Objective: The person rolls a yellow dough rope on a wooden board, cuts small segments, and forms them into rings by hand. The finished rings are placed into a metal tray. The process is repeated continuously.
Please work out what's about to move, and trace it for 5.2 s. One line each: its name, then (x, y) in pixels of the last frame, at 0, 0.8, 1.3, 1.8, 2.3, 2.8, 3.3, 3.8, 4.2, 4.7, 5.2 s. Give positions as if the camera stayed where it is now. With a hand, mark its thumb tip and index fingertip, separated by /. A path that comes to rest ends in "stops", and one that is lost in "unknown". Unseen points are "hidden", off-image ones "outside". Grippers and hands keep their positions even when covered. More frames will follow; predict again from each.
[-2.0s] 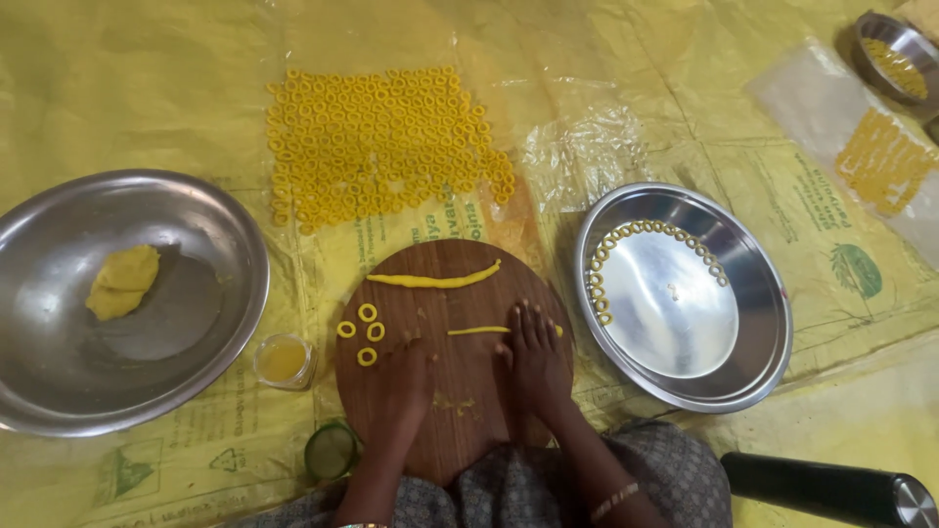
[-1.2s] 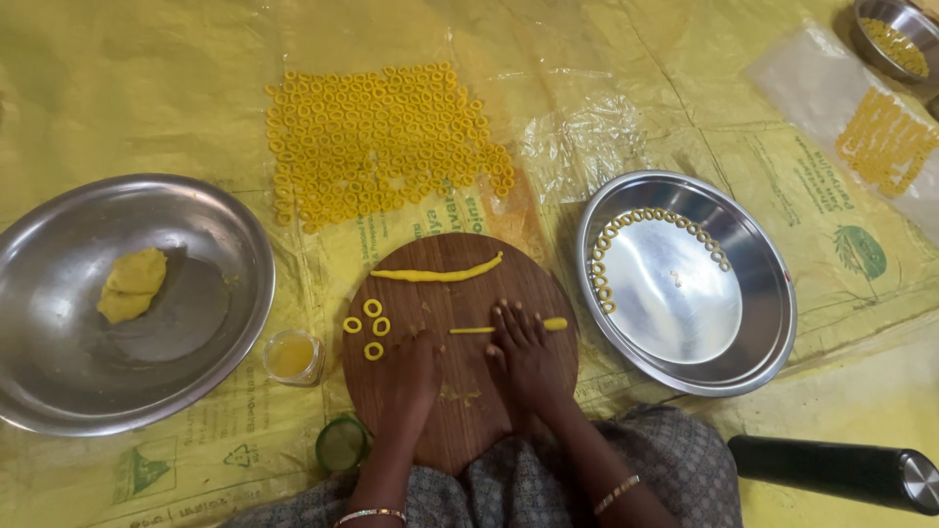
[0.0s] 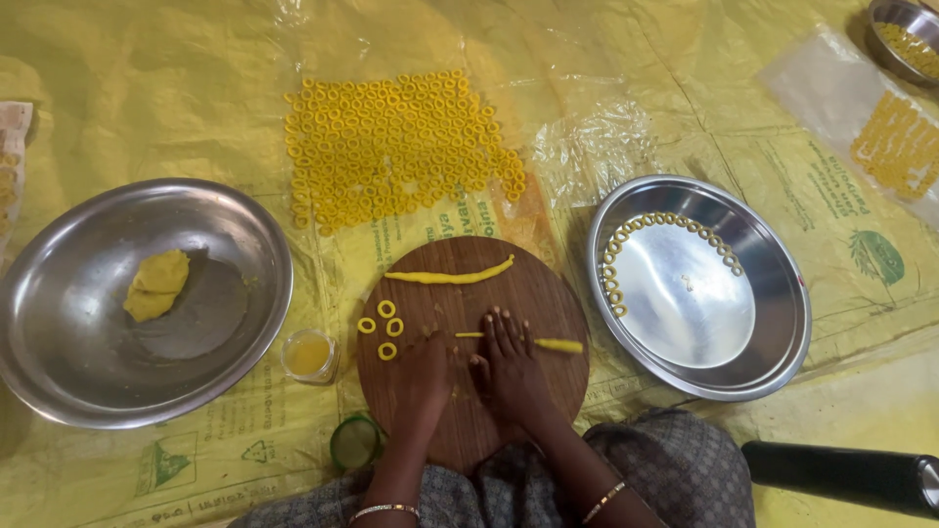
short yellow dough rope: (522, 340) (519, 345) (514, 335) (521, 334) (523, 335) (520, 335) (540, 329) stops
left hand: (450, 356)/(443, 346) (446, 352)/(441, 348) (437, 353)/(435, 331) (457, 353)/(461, 340) (480, 344)/(479, 352) (483, 354)/(482, 351) (485, 348)/(484, 350) (483, 349)/(487, 354) (485, 354)/(485, 355) (486, 358)/(482, 351) (461, 363)/(463, 349)
right hand: (475, 361)/(490, 321) (470, 402)/(481, 354) (465, 401)/(464, 355) (520, 360)/(510, 345) (487, 365)/(486, 357) (504, 366)/(499, 355) (500, 361)/(496, 350) (497, 362)/(490, 353) (497, 362)/(489, 352) (494, 373)/(491, 346) (491, 368)/(491, 354)

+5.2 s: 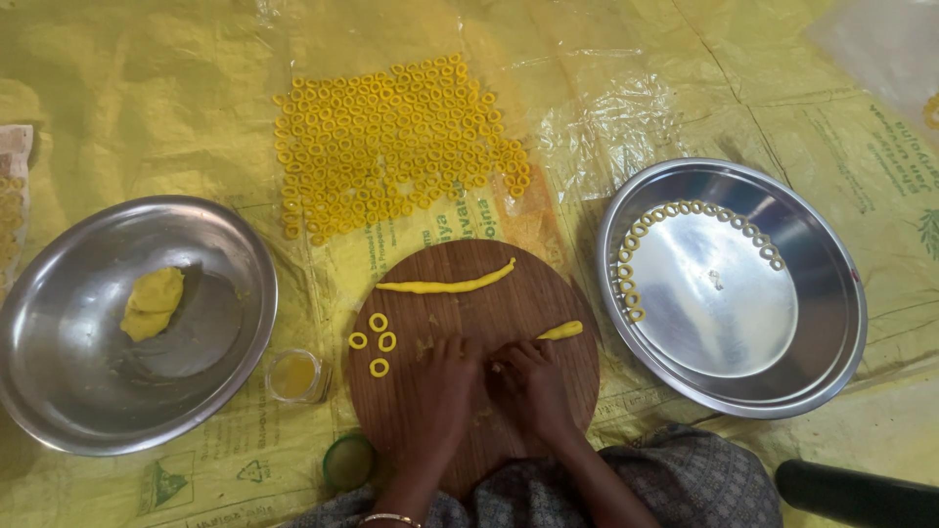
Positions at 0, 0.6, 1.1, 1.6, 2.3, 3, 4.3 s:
left hand: (468, 366)/(470, 351) (481, 346)/(482, 340) (482, 352)/(484, 350) (482, 349)/(485, 352) (481, 355)/(481, 352) (475, 346)/(479, 340) (487, 353)/(485, 339)
right hand: (494, 376)/(493, 361) (495, 355)/(493, 344) stops

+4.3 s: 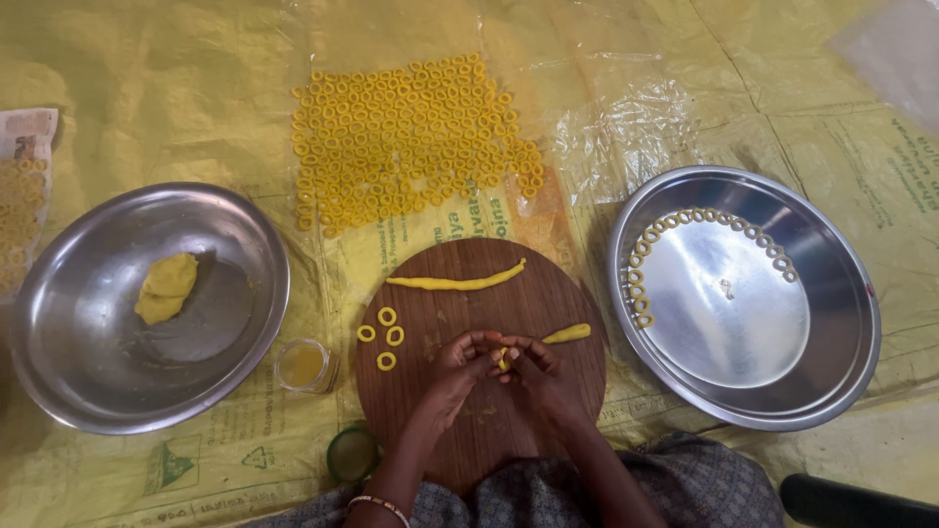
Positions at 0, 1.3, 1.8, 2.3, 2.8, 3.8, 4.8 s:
steel tray with dough rings: (744, 298) (744, 298) (744, 298) (744, 298) (744, 298) (744, 298) (727, 320)
right hand: (512, 352)/(501, 344) (511, 355)/(500, 354) (512, 356)/(508, 352) (514, 354)/(509, 352) (514, 355)/(508, 352) (537, 354)/(538, 331) (604, 348)/(606, 331)

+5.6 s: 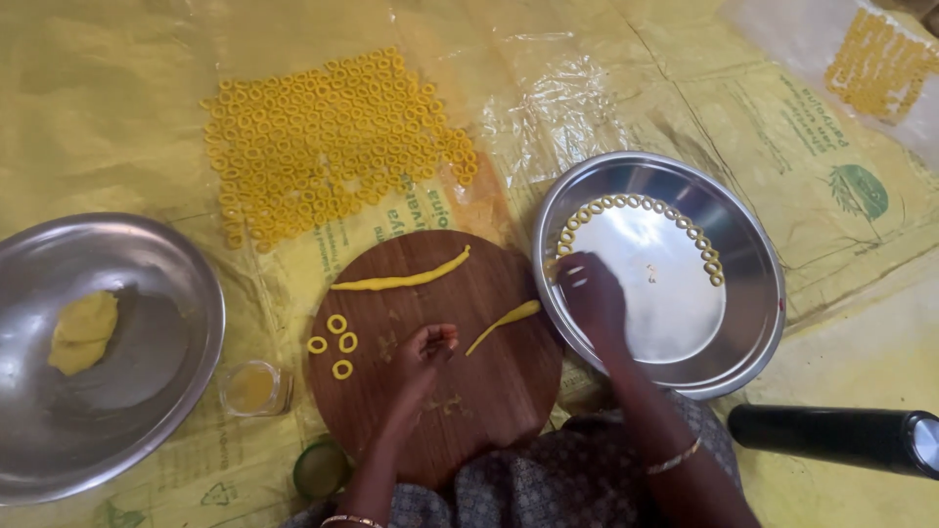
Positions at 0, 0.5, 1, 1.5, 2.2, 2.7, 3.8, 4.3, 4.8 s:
yellow dough ring: (553, 268) (583, 289) (579, 292) (580, 292) (569, 290) stops
yellow dough ring: (348, 342) (348, 342) (348, 342) (348, 342) (349, 345) (350, 347) (451, 347) stops
left hand: (453, 343)/(453, 332) (452, 348)/(454, 341) (456, 346)/(460, 340) (455, 345)/(461, 340) (371, 347)/(372, 339) (342, 360)/(332, 338) (444, 345)/(443, 338) (438, 341)/(441, 332) (452, 343)/(443, 322)
right hand: (566, 280)/(564, 270) (592, 290)/(591, 294) (592, 291)/(590, 290) (599, 294)/(596, 288) (497, 330)/(484, 314) (482, 341)/(467, 324) (463, 341)/(454, 334) stops

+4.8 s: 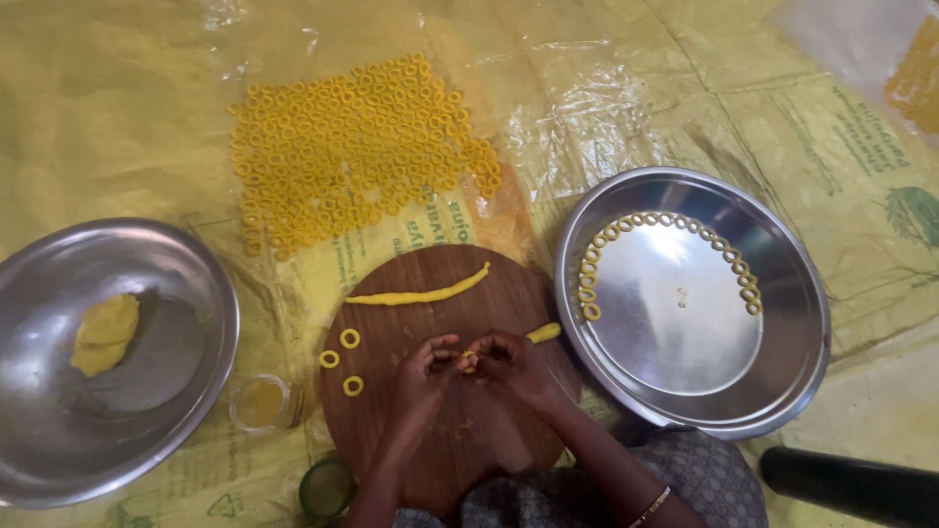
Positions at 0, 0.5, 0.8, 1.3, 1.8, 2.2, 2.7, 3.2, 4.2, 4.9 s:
yellow dough ring: (469, 359) (625, 322) (597, 323) stops
yellow dough ring: (352, 386) (352, 386) (352, 386) (352, 386) (352, 386) (352, 386) (376, 373) (401, 359) (562, 307) (615, 325)
left hand: (466, 359)/(457, 336) (457, 353)/(458, 344) (461, 357)/(463, 349) (464, 354)/(466, 349) (461, 354)/(465, 348) (453, 355)/(448, 350) (359, 380)/(354, 364) (393, 357)/(392, 353) (468, 349)/(467, 337) (472, 351)/(474, 341)
right hand: (474, 358)/(470, 352) (630, 324)/(631, 316) (607, 324)/(605, 321) (613, 322)/(609, 319) (604, 325)/(607, 319) (554, 347)/(547, 330) (535, 368)/(521, 350) (511, 371)/(498, 351) (578, 320)/(572, 306) (627, 326)/(625, 321)

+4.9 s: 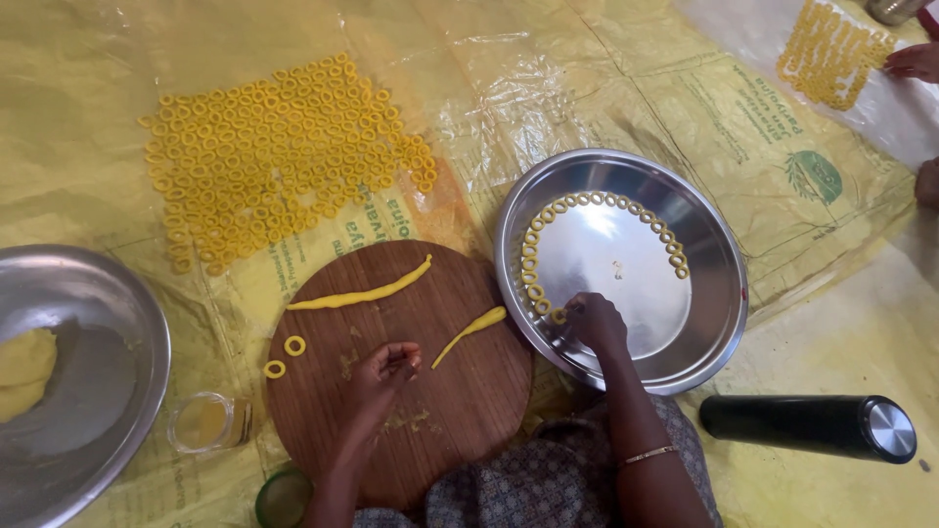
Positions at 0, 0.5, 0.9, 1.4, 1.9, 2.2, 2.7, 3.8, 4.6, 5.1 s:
yellow dough ring: (295, 346) (295, 346) (295, 346) (295, 346) (295, 346) (295, 346) (289, 348) (431, 377) (564, 292) (570, 325)
left hand: (416, 360)/(418, 349) (417, 358)/(419, 351) (416, 357)/(419, 349) (403, 354)/(400, 344) (350, 379)/(318, 336) (333, 380)/(307, 345) (331, 374)/(305, 348) (421, 377)/(420, 365) (429, 359)/(428, 345) (431, 361)/(431, 349)
right hand: (569, 314)/(567, 310) (564, 316)/(563, 314) (567, 314)/(561, 312) (529, 334)/(528, 326) (481, 368)/(471, 351) (474, 360)/(463, 343) (471, 359)/(465, 341) (454, 368)/(443, 352) (572, 292)/(570, 287) (583, 323)/(579, 320)

